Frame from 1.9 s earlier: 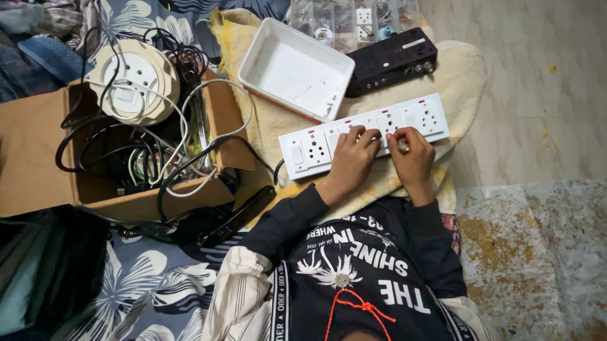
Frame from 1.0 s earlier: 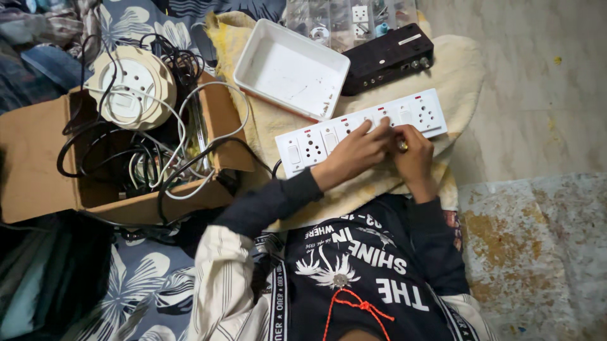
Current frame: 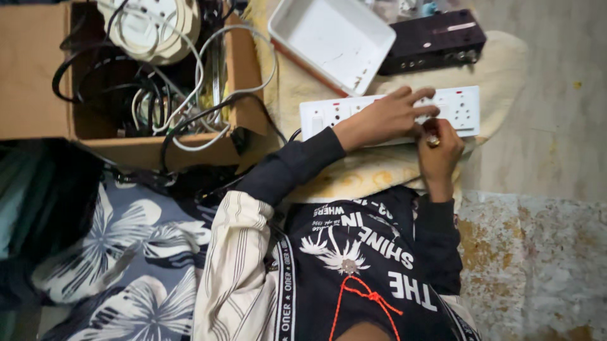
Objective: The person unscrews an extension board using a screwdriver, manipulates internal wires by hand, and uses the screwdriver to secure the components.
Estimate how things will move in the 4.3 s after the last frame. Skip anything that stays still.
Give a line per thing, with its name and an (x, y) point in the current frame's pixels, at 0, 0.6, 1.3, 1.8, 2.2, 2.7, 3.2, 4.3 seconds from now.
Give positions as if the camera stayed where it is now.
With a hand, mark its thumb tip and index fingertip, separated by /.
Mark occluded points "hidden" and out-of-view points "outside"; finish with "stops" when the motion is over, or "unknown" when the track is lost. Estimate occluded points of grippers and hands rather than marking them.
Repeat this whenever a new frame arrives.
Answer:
yellow tester screwdriver: (432, 139) (436, 142) (480, 151) (517, 171) (503, 167) (426, 148) (442, 168) (461, 155)
left hand: (411, 135)/(416, 133) (407, 135)/(406, 126) (351, 79)/(357, 75) (351, 76)/(356, 73) (362, 64)/(362, 58) (402, 140)/(424, 109) (401, 175)/(431, 173) (398, 96)/(391, 82)
right hand: (424, 128)/(429, 125) (421, 126)/(429, 128) (476, 129)/(480, 131) (555, 146)/(542, 157) (501, 137)/(506, 142) (399, 137)/(405, 128) (416, 175)/(419, 173) (430, 151)/(438, 146)

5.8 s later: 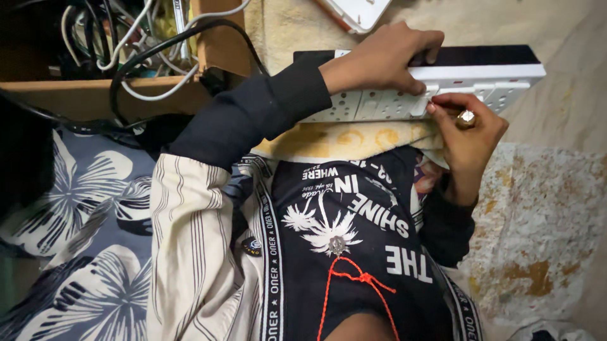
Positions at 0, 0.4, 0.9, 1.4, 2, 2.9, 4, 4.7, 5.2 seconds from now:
white extension board: (417, 87) (417, 77) (418, 78) (417, 77) (410, 92) (401, 102) (409, 98) (412, 92) (412, 92)
yellow tester screwdriver: (465, 119) (462, 110) (447, 108) (437, 112) (440, 112) (446, 109) (437, 118) (495, 132) (475, 126)
small metal screw: (430, 101) (427, 88) (427, 83) hidden hidden hidden hidden (423, 85) (422, 87)
left hand: (421, 90)/(427, 54) (418, 89)/(422, 55) (425, 82)/(426, 48) (423, 83)/(425, 49) (417, 92)/(415, 65) (417, 90)/(409, 68) (417, 83)/(409, 60) (420, 82)/(415, 56) (419, 82)/(413, 55)
right hand: (433, 104)/(439, 98) (429, 96)/(437, 91) (432, 87)/(436, 82) (426, 95)/(431, 91) (421, 94)/(435, 97) (421, 97)/(430, 93) (431, 98)/(436, 91) (539, 136)/(521, 120) (493, 135)/(502, 133)

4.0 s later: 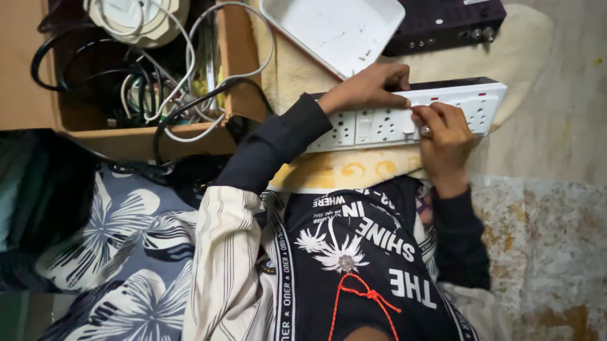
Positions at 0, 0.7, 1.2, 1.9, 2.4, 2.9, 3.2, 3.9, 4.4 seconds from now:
yellow tester screwdriver: (426, 132) (477, 139) (457, 134) (455, 134) (444, 131) (427, 130) (422, 125) (434, 120) (430, 132)
small metal screw: hidden (411, 105) (409, 106) (406, 105) (403, 104) stops
right hand: (419, 115)/(421, 108) (514, 138)/(500, 128) (472, 139)/(483, 139) (467, 143)/(484, 141) (447, 141)/(480, 138) (428, 146)/(444, 136) (433, 128)/(442, 131) (448, 130)/(476, 125) (442, 135)/(460, 149)

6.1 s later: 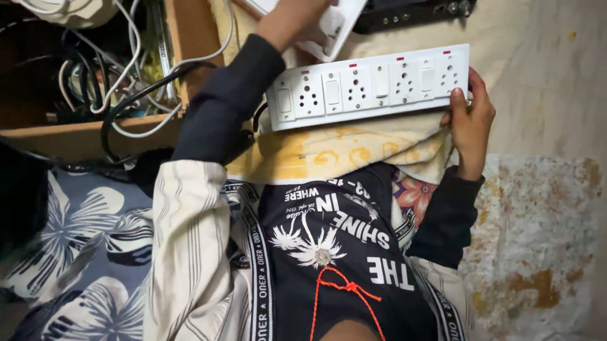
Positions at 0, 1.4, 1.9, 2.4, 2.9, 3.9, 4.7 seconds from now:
white extension board: (368, 87) (375, 88) (373, 88) (381, 91) stops
yellow tester screwdriver: hidden (480, 99) (491, 108) (462, 116) (371, 157) hidden (325, 138)
small metal screw: hidden hidden hidden (325, 49) (349, 142) (364, 133) (335, 108)
left hand: (323, 43)/(331, 6) (316, 43)/(319, 40) (321, 38)/(320, 37) (335, 51)/(344, 31) (345, 138)/(348, 121) (335, 133)/(339, 105) (325, 120)/(326, 72)
right hand: (454, 89)/(463, 70) (444, 115)/(471, 39) (457, 114)/(478, 57) (442, 105)/(447, 90) (348, 147)/(354, 136) (366, 139)/(371, 131) (339, 112)/(340, 105)

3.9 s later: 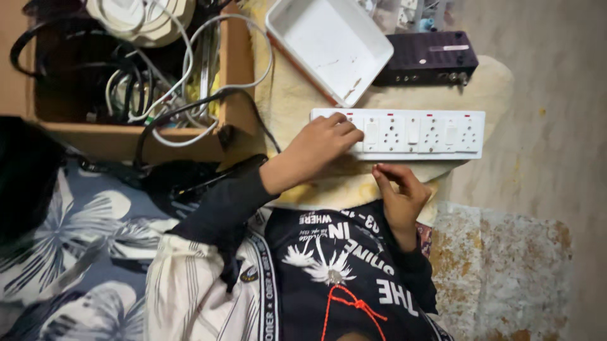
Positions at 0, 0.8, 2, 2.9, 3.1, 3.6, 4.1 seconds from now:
small metal screw: (376, 166) (353, 140) (353, 143) (354, 149) (353, 149) (356, 147) hidden
left hand: (352, 162)/(359, 137) (342, 149)/(350, 108) (349, 150)/(353, 110) (350, 153)/(352, 118) (346, 153)/(353, 120) (350, 155)/(357, 112) (354, 151)/(352, 115)
right hand: (376, 171)/(382, 165) (357, 143)/(359, 138) (359, 145)/(357, 138) (357, 148)/(359, 146) (356, 149)/(359, 146) (360, 149)/(362, 146) (358, 148)/(365, 137)

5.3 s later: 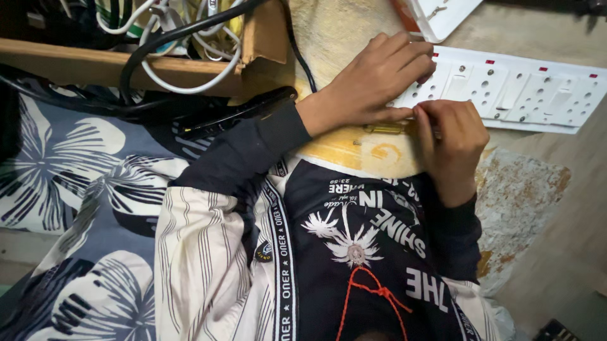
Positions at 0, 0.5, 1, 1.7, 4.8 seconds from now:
yellow tester screwdriver: (382, 128) (382, 128) (382, 128) (382, 128) (483, 114)
small metal screw: (414, 111) (420, 108) hidden hidden (409, 97)
left hand: (411, 112)/(425, 66) (411, 115)/(426, 70) (408, 112)/(428, 72) (426, 9)/outside unknown
right hand: (419, 108)/(425, 108) (431, 121)/(429, 106) (429, 115)/(424, 109) (418, 117)/(429, 113) (490, 118)/(517, 110)

